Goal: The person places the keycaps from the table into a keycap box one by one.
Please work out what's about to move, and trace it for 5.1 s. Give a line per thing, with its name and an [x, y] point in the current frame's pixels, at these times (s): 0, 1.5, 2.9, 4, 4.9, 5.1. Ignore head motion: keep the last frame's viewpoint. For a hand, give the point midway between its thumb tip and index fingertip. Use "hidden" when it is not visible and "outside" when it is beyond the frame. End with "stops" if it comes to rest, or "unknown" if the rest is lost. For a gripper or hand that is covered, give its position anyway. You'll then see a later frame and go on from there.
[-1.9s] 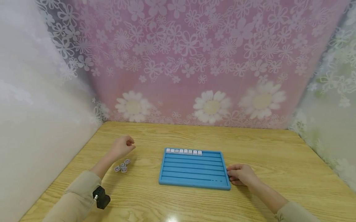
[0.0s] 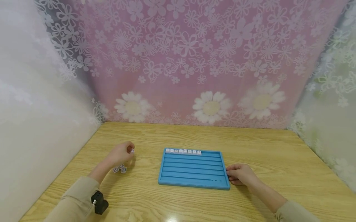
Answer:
white keycap: [132, 150] [151, 150] [169, 147] [194, 147] [206, 149] [206, 151]
left hand: [139, 150] [157, 150] [176, 147] [199, 147] [211, 149] [211, 151]

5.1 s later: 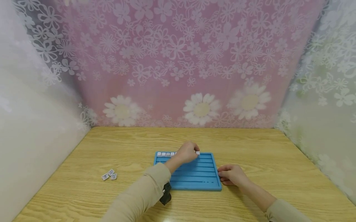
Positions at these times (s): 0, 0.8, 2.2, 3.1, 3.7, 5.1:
left hand: [202, 152] [200, 155] [200, 154] [199, 154] [199, 154] [182, 147]

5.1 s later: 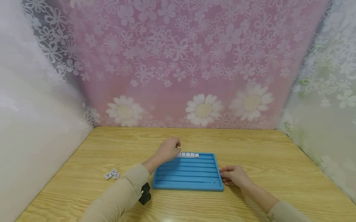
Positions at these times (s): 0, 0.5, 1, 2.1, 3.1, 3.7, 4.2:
white keycap: [116, 176] [116, 176] [116, 176] [116, 176] [116, 175] [122, 165] [135, 160]
left hand: [184, 147] [163, 150] [143, 154] [122, 171] [123, 175] [128, 165] [143, 160]

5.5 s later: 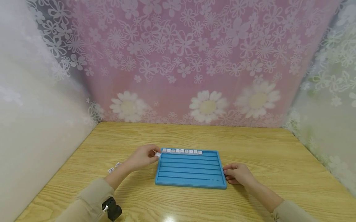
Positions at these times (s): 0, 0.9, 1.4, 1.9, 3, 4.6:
white keycap: [158, 154] [176, 151] [184, 147] [194, 145] [208, 146] [206, 152]
left hand: [164, 155] [182, 152] [190, 148] [200, 145] [213, 147] [210, 152]

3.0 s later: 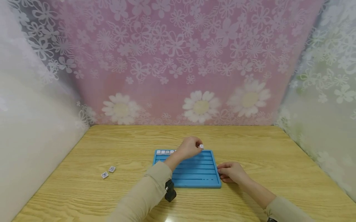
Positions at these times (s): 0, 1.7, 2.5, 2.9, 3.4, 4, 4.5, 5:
left hand: [206, 147] [204, 152] [200, 146] [187, 145] [163, 142] [135, 148] [121, 155] [119, 166]

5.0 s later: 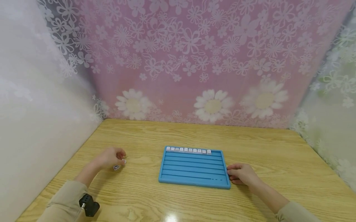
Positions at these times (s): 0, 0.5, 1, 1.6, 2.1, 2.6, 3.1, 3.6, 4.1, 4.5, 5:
white keycap: [124, 162] [124, 161] [127, 156] [136, 154] [144, 152] [151, 151] [164, 147] [180, 145] [191, 145] [200, 147] [207, 148]
left hand: [130, 160] [131, 163] [134, 157] [142, 154] [149, 152] [158, 152] [169, 147] [185, 146] [197, 146] [205, 147] [212, 149]

